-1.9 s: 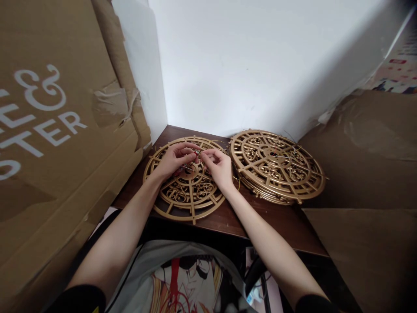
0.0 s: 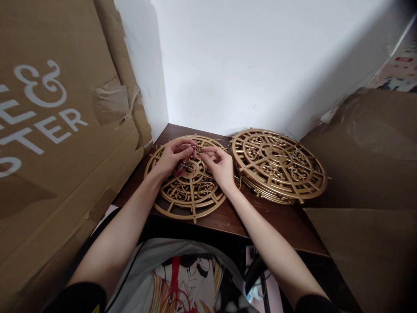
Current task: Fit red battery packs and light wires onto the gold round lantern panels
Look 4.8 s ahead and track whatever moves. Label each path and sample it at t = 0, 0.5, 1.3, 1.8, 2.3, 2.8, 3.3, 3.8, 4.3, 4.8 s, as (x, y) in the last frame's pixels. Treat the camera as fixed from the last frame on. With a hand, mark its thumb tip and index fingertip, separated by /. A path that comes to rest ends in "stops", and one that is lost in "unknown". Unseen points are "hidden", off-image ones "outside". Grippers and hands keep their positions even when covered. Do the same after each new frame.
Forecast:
red battery pack: (180, 167) (180, 156) (180, 154) (185, 152) (185, 153) (188, 155) (188, 155) (189, 155) (185, 153) (186, 152)
left hand: (195, 150)/(196, 146) (185, 140)/(186, 136) (184, 138)/(184, 135) (185, 136)/(182, 138) (186, 137)/(181, 139) (187, 138)/(182, 141) (186, 138)/(180, 140) (187, 140)/(180, 142) (185, 137)/(178, 139) (185, 137)/(178, 140)
right hand: (202, 155)/(202, 152) (199, 160)/(197, 150) (200, 158)/(195, 157) (189, 166)/(188, 165) (192, 164)/(191, 166) (196, 167)/(194, 168) (194, 166)/(193, 171) (196, 167)/(196, 172) (192, 162)/(189, 166) (192, 162)/(190, 169)

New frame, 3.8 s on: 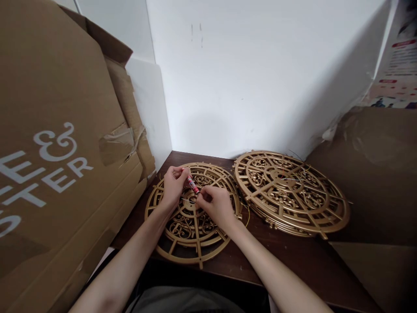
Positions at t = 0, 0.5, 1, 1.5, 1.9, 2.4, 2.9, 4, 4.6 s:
red battery pack: (193, 184) (189, 182) (190, 182) (191, 184) (188, 187) (174, 180) (153, 203) (137, 236) (132, 232)
gold round lantern panel: (288, 182) (288, 182) (288, 182) (288, 182) (288, 182) (288, 182) (282, 175) (181, 202) (187, 198)
left hand: (190, 169)/(184, 171) (188, 167)/(182, 169) (188, 167)/(182, 169) (189, 168)/(182, 170) (193, 170)/(188, 170) (182, 164)/(183, 160) (169, 208)/(172, 202) (114, 198)/(147, 194) (134, 205)/(145, 195)
right hand: (201, 197)/(201, 202) (196, 192)/(193, 197) (196, 193)/(195, 199) (196, 196)/(196, 203) (189, 203)/(193, 207) (242, 207)/(234, 199) (290, 202)/(285, 196) (207, 267)/(198, 262) (221, 259)/(207, 256)

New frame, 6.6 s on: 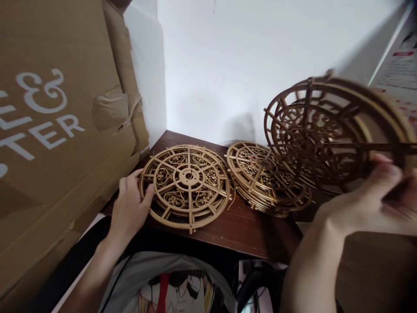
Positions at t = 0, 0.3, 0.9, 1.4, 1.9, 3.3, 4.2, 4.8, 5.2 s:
red battery pack: hidden hidden hidden hidden (124, 199) (144, 210) (139, 207) (138, 206) (136, 206)
gold round lantern panel: (189, 177) (188, 177) (188, 194) hidden hidden hidden hidden hidden hidden
gold round lantern panel: (277, 136) (279, 128) (182, 162) (184, 172) (186, 159) (179, 149) (178, 150) stops
gold round lantern panel: hidden (270, 143) (183, 169) (183, 178) (179, 181) (186, 179) (186, 179) (185, 178) (187, 174)
left hand: (154, 184)/(145, 170) (155, 185)/(142, 170) (139, 178)/(144, 173) (147, 188)/(147, 184) (148, 194)/(129, 176) (146, 184)/(154, 170) (138, 183)/(148, 168) (139, 187)/(151, 171) (133, 186)/(147, 168)

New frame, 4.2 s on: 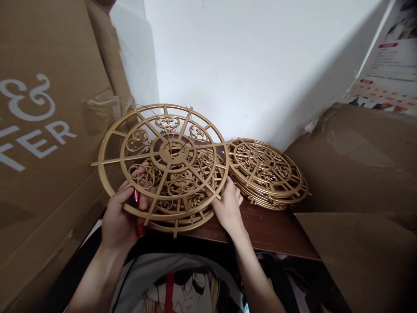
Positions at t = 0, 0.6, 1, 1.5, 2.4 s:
red battery pack: (138, 211) (137, 211) (134, 210) (141, 208) (150, 205)
gold round lantern panel: (174, 151) (171, 155) (173, 153) (167, 134) (187, 161)
gold round lantern panel: (184, 180) (183, 179) (185, 175) (197, 157) (273, 155)
thin black light wires: (168, 136) (164, 138) (166, 136) (158, 112) hidden
left hand: (135, 188)/(144, 171) (136, 191)/(148, 174) (130, 191)/(143, 171) (110, 180)/(127, 160) (162, 177)/(162, 181)
right hand: (209, 189)/(223, 175) (218, 182)/(221, 177) (208, 182)/(223, 169) (255, 156)/(252, 155) (312, 179)/(316, 177)

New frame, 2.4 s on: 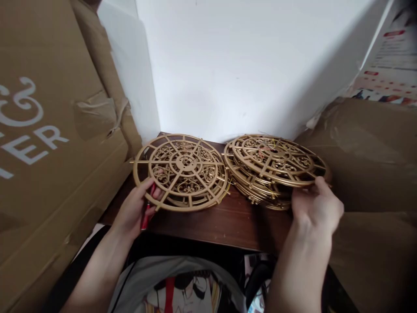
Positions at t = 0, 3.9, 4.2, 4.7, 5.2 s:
gold round lantern panel: (185, 163) (189, 170) stops
thin black light wires: hidden hidden hidden (190, 165) (194, 144)
left hand: (159, 179)/(160, 183) (178, 166)/(179, 166) (189, 169)/(185, 167) (192, 172)/(190, 171) (186, 164)/(183, 166)
right hand: (315, 178)/(320, 175) (199, 155)/(195, 160) (194, 165)/(191, 169) (195, 165)/(195, 157) (196, 157)/(197, 157)

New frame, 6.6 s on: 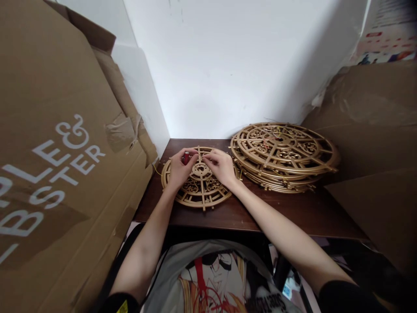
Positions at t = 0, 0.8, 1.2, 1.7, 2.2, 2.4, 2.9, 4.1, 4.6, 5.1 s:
left hand: (198, 155)/(196, 154) (202, 159)/(200, 159) (191, 151)/(194, 151) (201, 156)/(199, 153) (204, 160)/(204, 152) (204, 160)/(203, 149) (204, 160)/(205, 154) (205, 160)/(204, 151) (205, 160)/(203, 155) (203, 158)/(199, 155)
right hand: (202, 158)/(200, 161) (203, 156)/(203, 157) (204, 155)/(204, 156) (204, 154)/(204, 155) (209, 151)/(210, 152) (209, 151)/(210, 152) (207, 152)/(207, 153) (204, 154)/(205, 156) stops

